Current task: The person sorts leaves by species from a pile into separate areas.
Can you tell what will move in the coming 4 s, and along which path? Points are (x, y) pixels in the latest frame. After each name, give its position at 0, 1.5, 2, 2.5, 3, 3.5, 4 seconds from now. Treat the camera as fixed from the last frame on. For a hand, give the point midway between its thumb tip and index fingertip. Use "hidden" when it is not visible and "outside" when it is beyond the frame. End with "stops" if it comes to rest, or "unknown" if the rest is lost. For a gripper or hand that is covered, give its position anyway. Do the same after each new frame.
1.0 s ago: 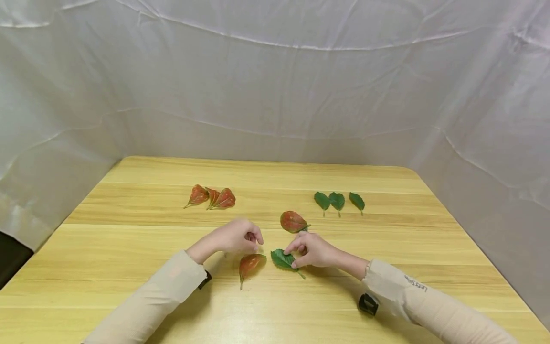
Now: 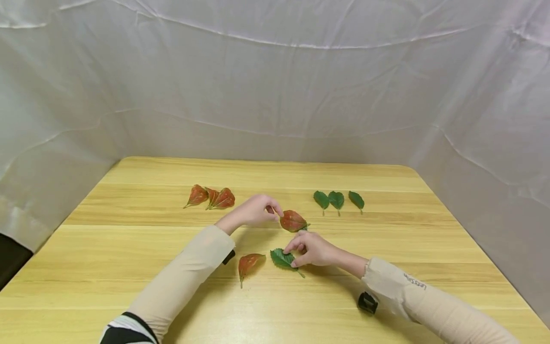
broad red leaf: (292, 221) (291, 223) (288, 222) (288, 218) (283, 214) (274, 205) hidden
left hand: (281, 218) (284, 223) (278, 223) (285, 215) (284, 205) (273, 198) unknown

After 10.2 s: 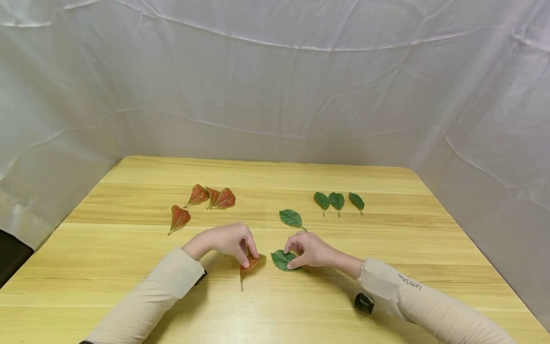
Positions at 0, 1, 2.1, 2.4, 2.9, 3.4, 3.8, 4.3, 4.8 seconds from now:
large green leaf: (284, 261) (288, 255) (309, 238) (316, 235) (326, 232) (330, 233) stops
right hand: (289, 262) (292, 257) (311, 241) (318, 237) (328, 234) (332, 235) (332, 236) (327, 228) (311, 218)

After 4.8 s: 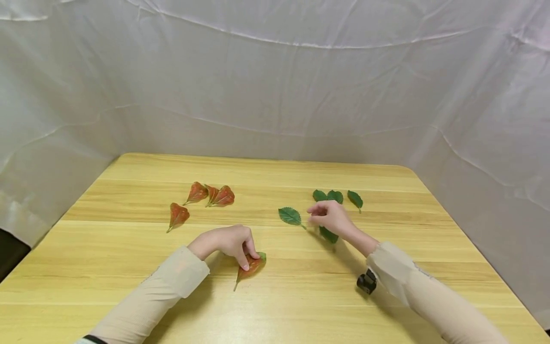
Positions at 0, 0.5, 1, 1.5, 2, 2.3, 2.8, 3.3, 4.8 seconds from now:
red leaf with green tip: (252, 267) (252, 267) (252, 266) (252, 266) (255, 267) (259, 269) (262, 268) (263, 266) (250, 255)
left hand: (255, 264) (255, 264) (255, 264) (256, 265) (259, 259) (265, 258) (267, 265) (269, 269) (243, 253)
right hand: (310, 216) (300, 213) (297, 216) (296, 220) stops

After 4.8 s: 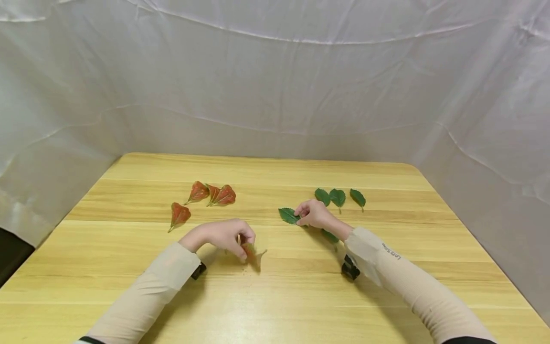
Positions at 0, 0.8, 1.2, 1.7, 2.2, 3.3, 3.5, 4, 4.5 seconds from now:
red leaf with green tip: (251, 255) (248, 224) (236, 216) (220, 213) (206, 215) (196, 219) stops
left hand: (244, 253) (246, 222) (235, 215) (221, 210) (208, 208) (200, 211) (198, 205) (200, 196) (217, 201)

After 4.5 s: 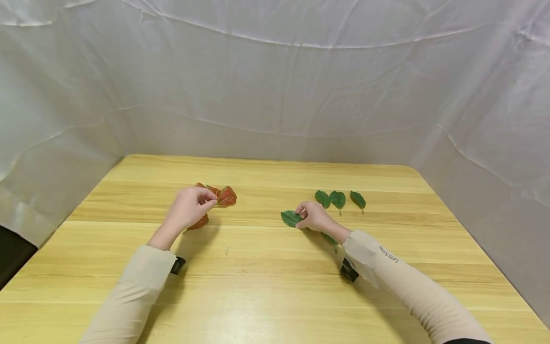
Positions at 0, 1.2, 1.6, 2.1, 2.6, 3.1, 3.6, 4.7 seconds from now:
left hand: (218, 202) (263, 230) (272, 246) (273, 263) (270, 273) stops

